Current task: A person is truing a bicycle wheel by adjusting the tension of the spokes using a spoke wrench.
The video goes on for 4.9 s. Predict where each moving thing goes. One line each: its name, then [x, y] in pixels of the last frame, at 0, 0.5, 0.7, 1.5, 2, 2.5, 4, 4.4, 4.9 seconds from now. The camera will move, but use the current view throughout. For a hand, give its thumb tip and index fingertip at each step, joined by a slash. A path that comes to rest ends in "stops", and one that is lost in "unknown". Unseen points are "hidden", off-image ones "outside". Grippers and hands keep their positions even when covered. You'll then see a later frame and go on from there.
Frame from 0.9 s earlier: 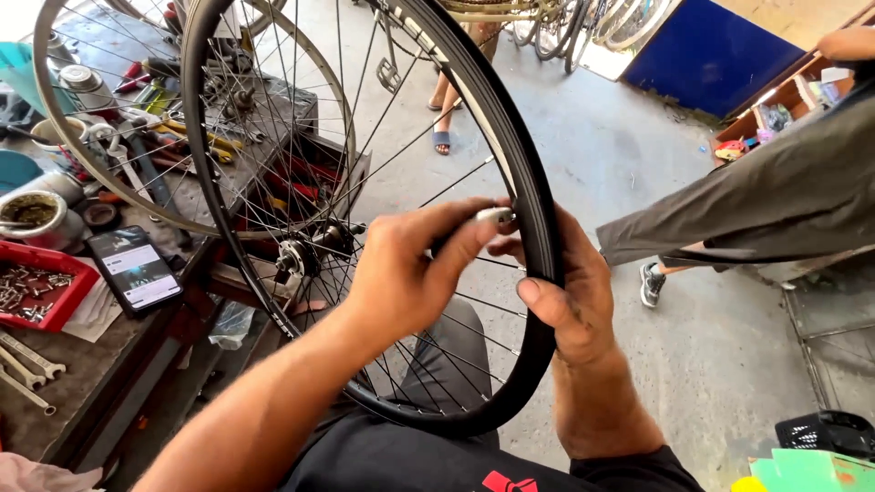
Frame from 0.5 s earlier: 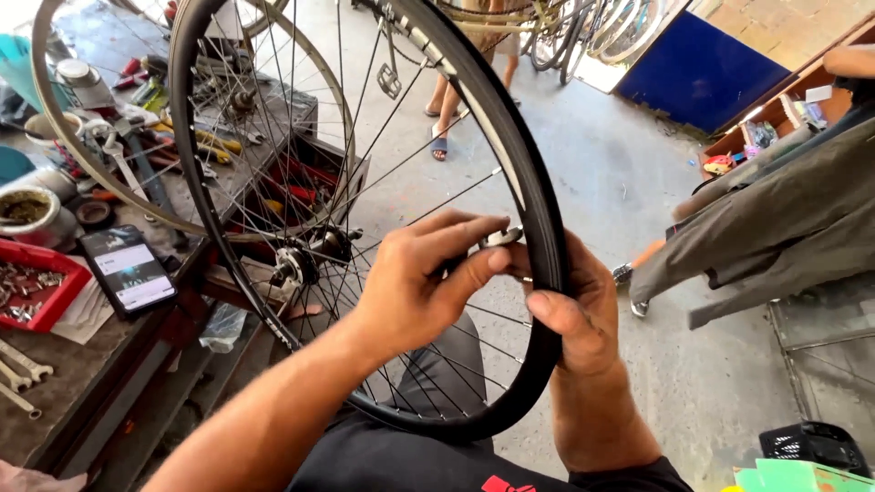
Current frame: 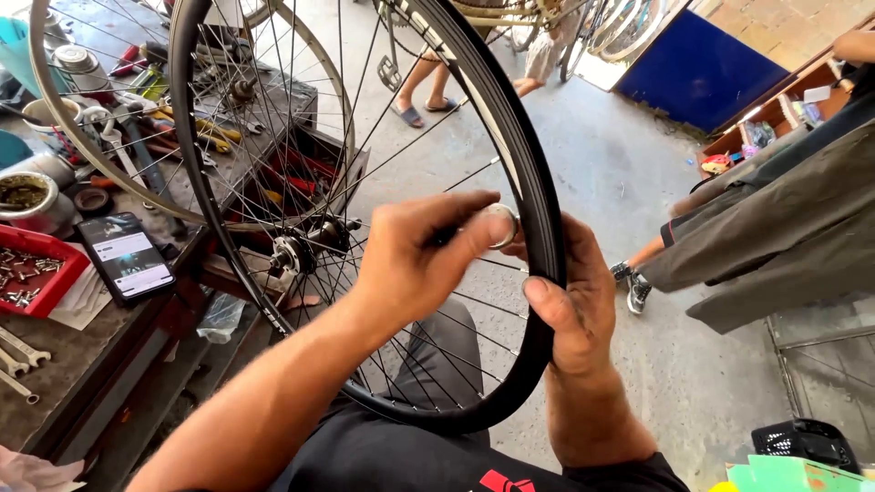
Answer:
black-rimmed bicycle wheel: [346, 223] [344, 215] [345, 232] [352, 251] [346, 231] [353, 225] [367, 232] [366, 225] [359, 229]
round silver spoke wrench: [500, 224] [462, 184] [461, 159] [479, 191] [481, 207] [485, 197] [494, 207] [502, 213] [500, 218]
left hand: [511, 229]/[500, 199] [484, 210]/[457, 138] [487, 183]/[449, 119] [477, 215]/[468, 196] [482, 180]/[469, 232] [493, 204]/[476, 231] [505, 223]/[491, 182] [512, 227]/[501, 187] [494, 226]/[489, 191]
right hand: [531, 278]/[543, 212] [506, 180]/[475, 92] [525, 223]/[513, 125] [513, 299]/[519, 175] [551, 251]/[513, 207] [477, 197]/[503, 170] [538, 231]/[554, 133] [522, 273]/[554, 176] [513, 277]/[547, 177]

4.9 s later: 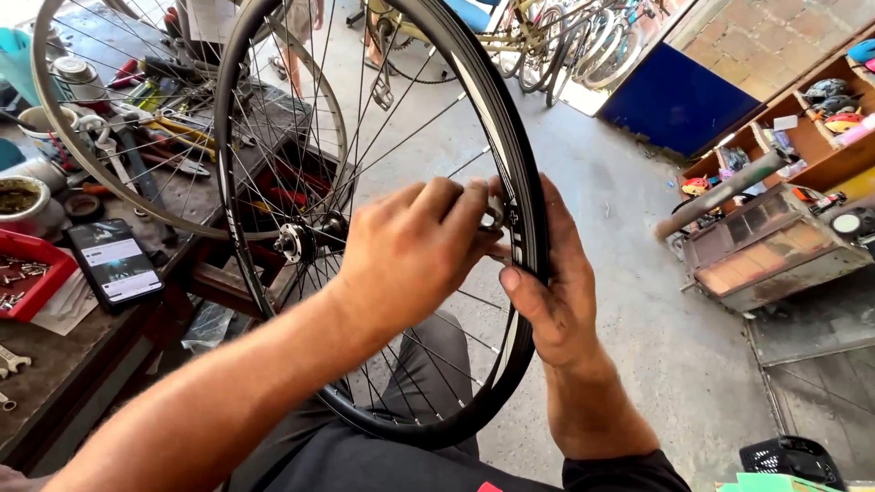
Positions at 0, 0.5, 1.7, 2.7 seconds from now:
black-rimmed bicycle wheel: [355, 223] [352, 222] [346, 225] [419, 239]
left hand: [483, 224]/[479, 190] [497, 239]/[483, 180] [487, 240]/[484, 194] [510, 219]/[504, 169]
right hand: [502, 270]/[533, 177] [508, 278]/[539, 185] [505, 274]/[518, 204] [543, 216]/[522, 136]

